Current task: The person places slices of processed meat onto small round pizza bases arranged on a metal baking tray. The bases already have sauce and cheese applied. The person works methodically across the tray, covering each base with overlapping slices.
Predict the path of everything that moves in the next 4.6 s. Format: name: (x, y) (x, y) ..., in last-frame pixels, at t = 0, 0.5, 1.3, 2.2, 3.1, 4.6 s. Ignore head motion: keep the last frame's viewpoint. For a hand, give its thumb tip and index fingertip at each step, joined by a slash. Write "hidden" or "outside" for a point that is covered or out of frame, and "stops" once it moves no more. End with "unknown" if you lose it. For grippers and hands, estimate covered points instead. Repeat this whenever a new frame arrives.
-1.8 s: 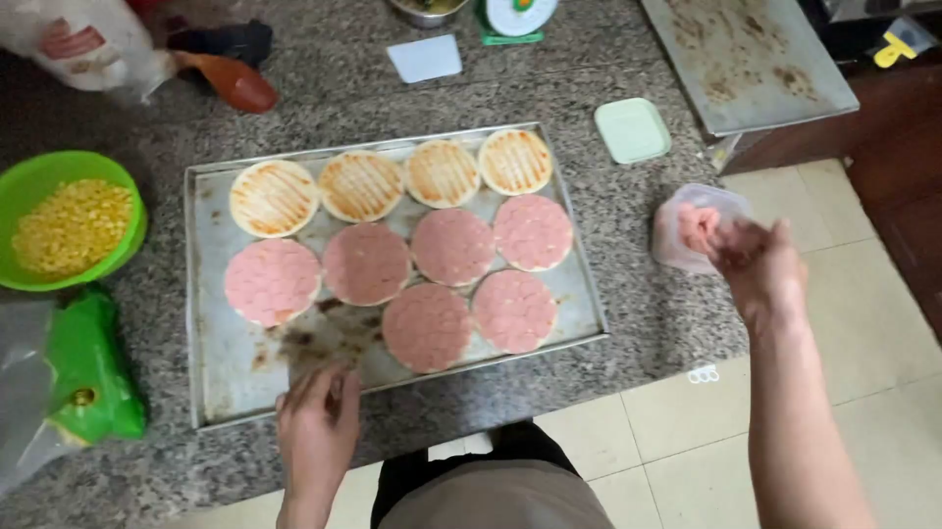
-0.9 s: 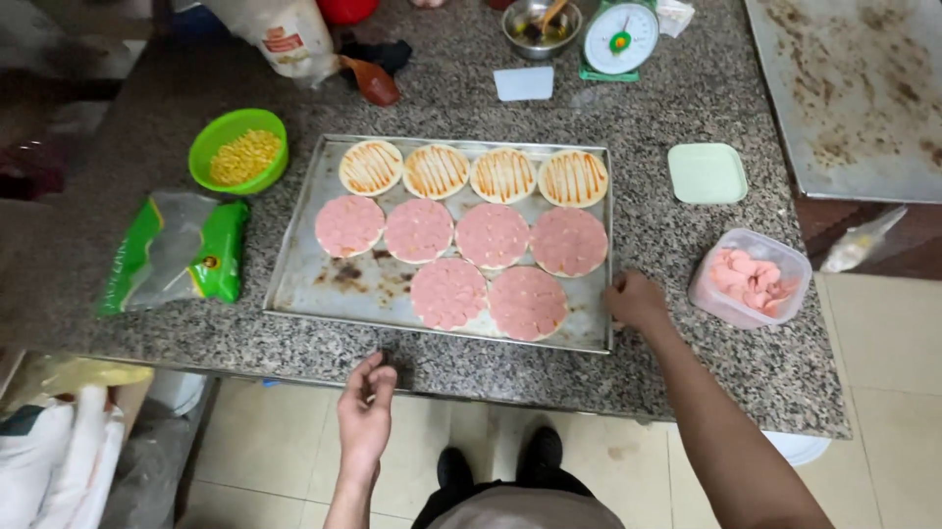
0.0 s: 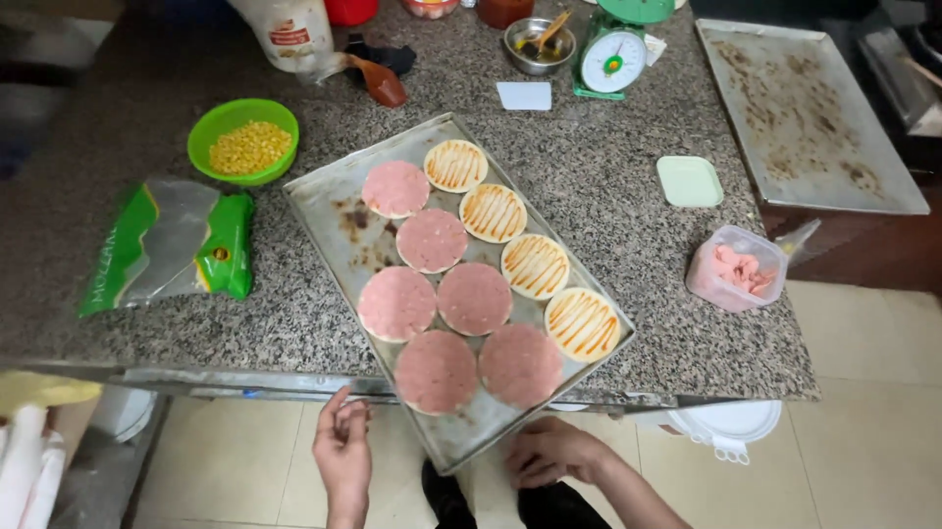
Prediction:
metal baking tray of mini pizzas: (456, 279) (456, 279) (451, 322) (479, 248) (503, 217) (503, 217)
left hand: (358, 407)/(346, 389) (413, 501)/(404, 488) (365, 490)/(395, 473) (327, 183)/(332, 215) (329, 192)/(331, 203) (487, 249)/(492, 271)
right hand: (515, 449)/(510, 455) (553, 222)/(566, 237) (561, 289)/(564, 293) (497, 331)/(500, 338) (652, 305)/(631, 296) (752, 260)/(765, 252)

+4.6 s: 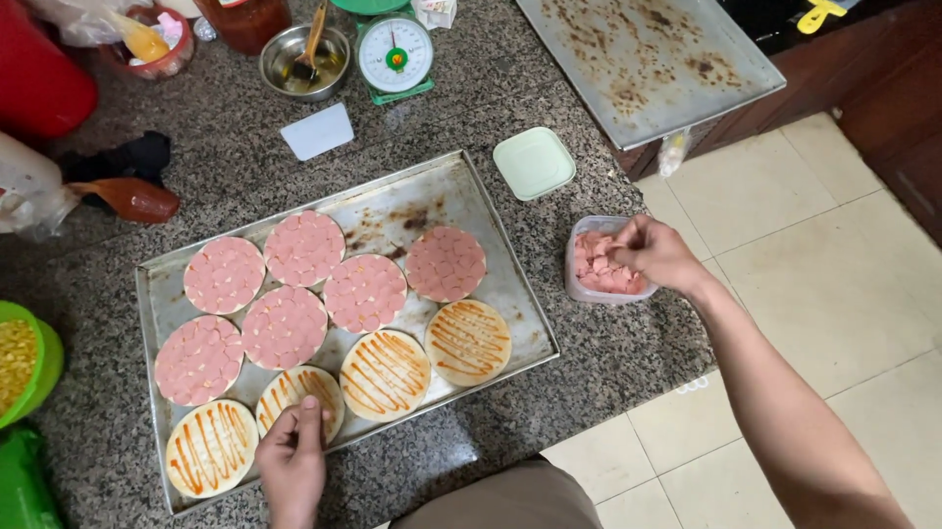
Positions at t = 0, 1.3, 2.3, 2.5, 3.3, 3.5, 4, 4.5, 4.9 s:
handful of pink meat slices: (624, 256) (299, 399) (291, 355) (288, 351) (250, 375) (260, 372) (273, 372) (245, 384) (224, 432)
left hand: (309, 403)/(330, 420) (280, 421)/(281, 415) (247, 349)/(245, 348) (247, 362)/(245, 355) (167, 394)/(177, 389) (171, 384)/(183, 379) (185, 375)/(179, 377) (165, 385)/(165, 386) (206, 433)/(202, 431)
right hand: (611, 258)/(621, 247) (303, 360)/(297, 395) (277, 329)/(280, 339) (282, 331)/(284, 338) (242, 349)/(242, 359) (251, 353)/(256, 358) (263, 354)/(272, 358) (234, 363)/(239, 369) (209, 414)/(219, 430)

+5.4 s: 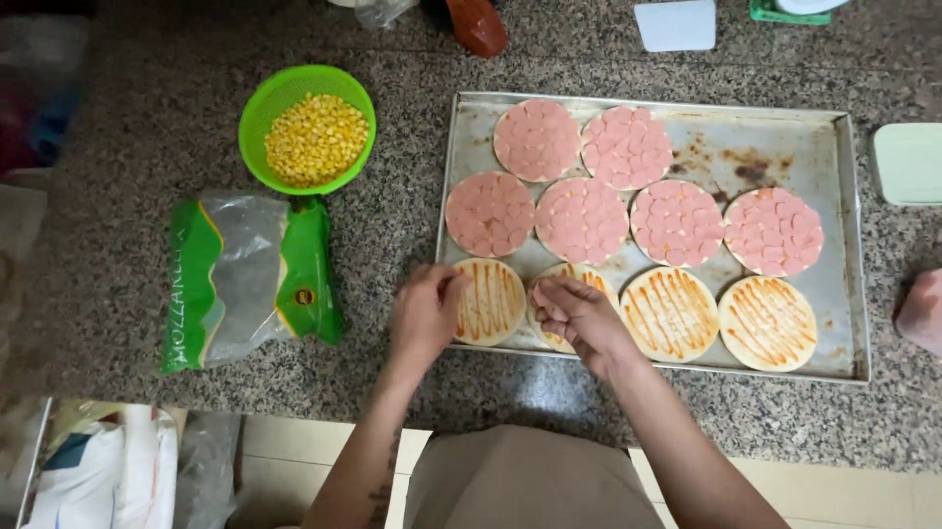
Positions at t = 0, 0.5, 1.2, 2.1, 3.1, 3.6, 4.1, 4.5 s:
handful of pink meat slices: (551, 306) (540, 294) (536, 295) (536, 294) (518, 306) (519, 303) (532, 298) (530, 299)
left hand: (462, 276)/(456, 279) (484, 257)/(476, 265) (485, 255)/(471, 263) (483, 270)/(485, 264) (498, 294)/(495, 295) (492, 294)/(483, 298) (486, 286)/(480, 287) (481, 280)/(473, 288)
right hand: (540, 283)/(534, 287) (538, 277)/(530, 280) (533, 276)/(528, 282) (537, 276)/(526, 281) (511, 283)/(506, 284) (514, 282)/(508, 287) (526, 283)/(522, 279) (524, 281)/(521, 278)

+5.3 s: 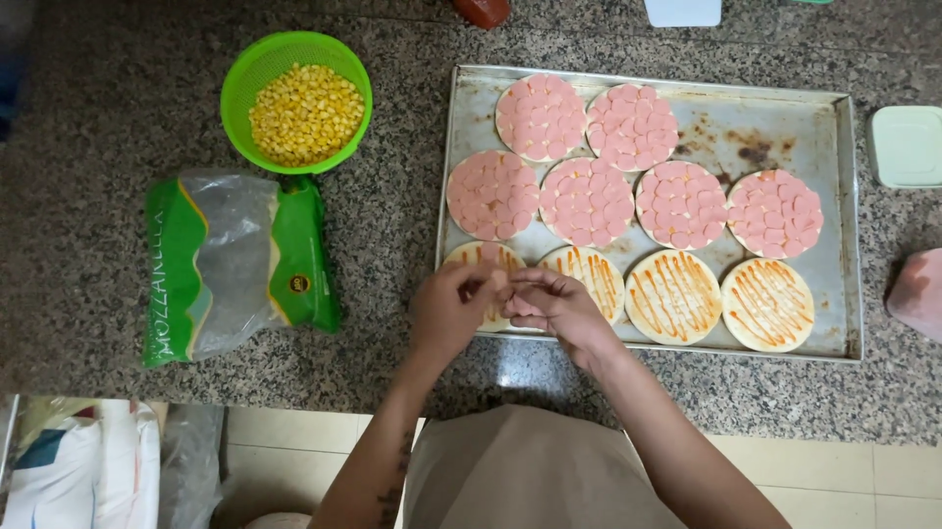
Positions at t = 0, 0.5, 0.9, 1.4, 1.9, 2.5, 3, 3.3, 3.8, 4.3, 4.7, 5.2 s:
handful of pink meat slices: (524, 301) (535, 295) (539, 294) (535, 297) (533, 298) (529, 305) (529, 308) (539, 311) (549, 313) (546, 311) (540, 308) (532, 308)
pink meat slice: hidden hidden hidden hidden hidden hidden (503, 285) (496, 293) (487, 304) (485, 302) hidden hidden
left hand: (497, 283)/(492, 280) (484, 288)/(478, 298) (482, 278)/(475, 294) (524, 293)/(522, 293) (522, 288)/(514, 281) (525, 292)/(527, 290) (496, 285)/(493, 283) (458, 293)/(459, 299) (482, 297)/(476, 313) (481, 295)/(474, 320) (490, 307)/(488, 307) (522, 300)/(518, 300)
right hand: (516, 289)/(509, 278) (532, 284)/(525, 274) (536, 279)/(528, 273) (532, 271)/(523, 270) (531, 263)/(519, 281) (530, 262)/(507, 277) (519, 280)/(504, 283) (530, 286)/(523, 286) (538, 287)/(530, 288) (539, 283)/(527, 285) (541, 283)/(528, 281) (532, 284)/(517, 272)

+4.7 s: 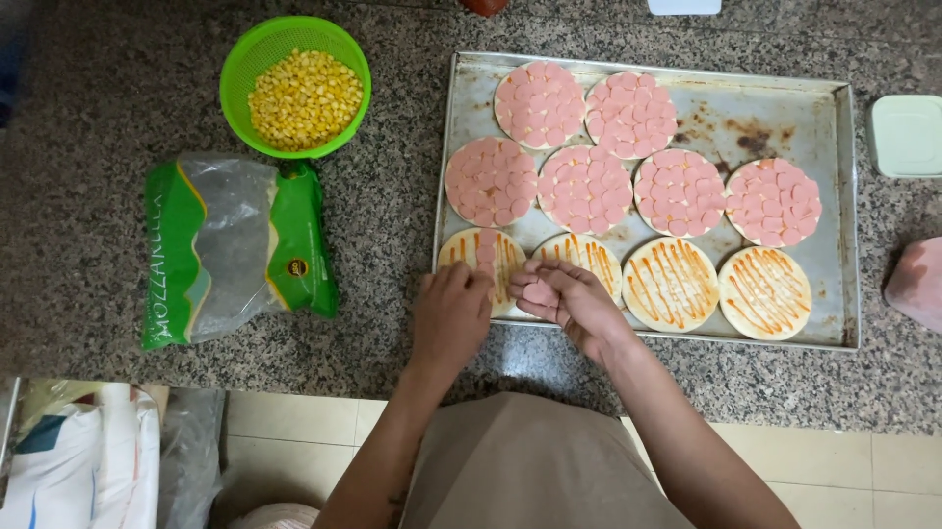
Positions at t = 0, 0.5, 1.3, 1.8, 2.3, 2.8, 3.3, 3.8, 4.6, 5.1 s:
handful of pink meat slices: (537, 292) (530, 293) (547, 283) (542, 284) (524, 275) (542, 270) (540, 257) (527, 253) (520, 265) (523, 254)
left hand: (487, 292)/(486, 292) (519, 283)/(515, 283) (487, 304)/(480, 319) (493, 290)/(483, 300) (516, 284)/(503, 285) (439, 234)/(440, 239) (462, 224)/(454, 239) (462, 226)/(455, 244) (495, 243)/(492, 253) (431, 234)/(426, 250)
right hand: (539, 268)/(525, 267) (530, 269)/(515, 258) (552, 263)/(537, 256) (546, 259)/(530, 251) (517, 254)/(502, 244) (541, 236)/(528, 241) (531, 245)/(527, 244) (530, 243)/(524, 243) (509, 246)/(507, 254) (527, 240)/(523, 248)

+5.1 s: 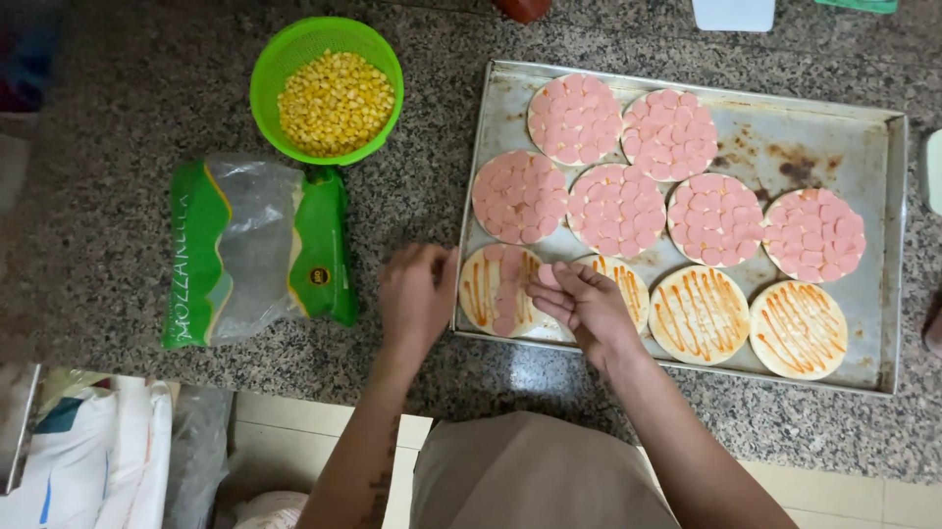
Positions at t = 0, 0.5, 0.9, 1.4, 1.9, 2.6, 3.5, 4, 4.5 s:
handful of pink meat slices: (549, 278) (546, 276) (530, 277) hidden hidden hidden hidden hidden hidden
left hand: (456, 252)/(450, 268) (472, 258)/(467, 268) (469, 255)/(463, 270) (454, 267)/(449, 281) (465, 274)/(457, 284) (445, 281)/(441, 293) (649, 341)/(653, 337) (760, 398)/(740, 383) (803, 389)/(785, 371)
right hand: (554, 264)/(549, 271) (550, 268)/(549, 269) (533, 273)/(529, 270) (516, 282)/(503, 285) (531, 277)/(516, 281) (542, 279)/(528, 281) outside outside outside

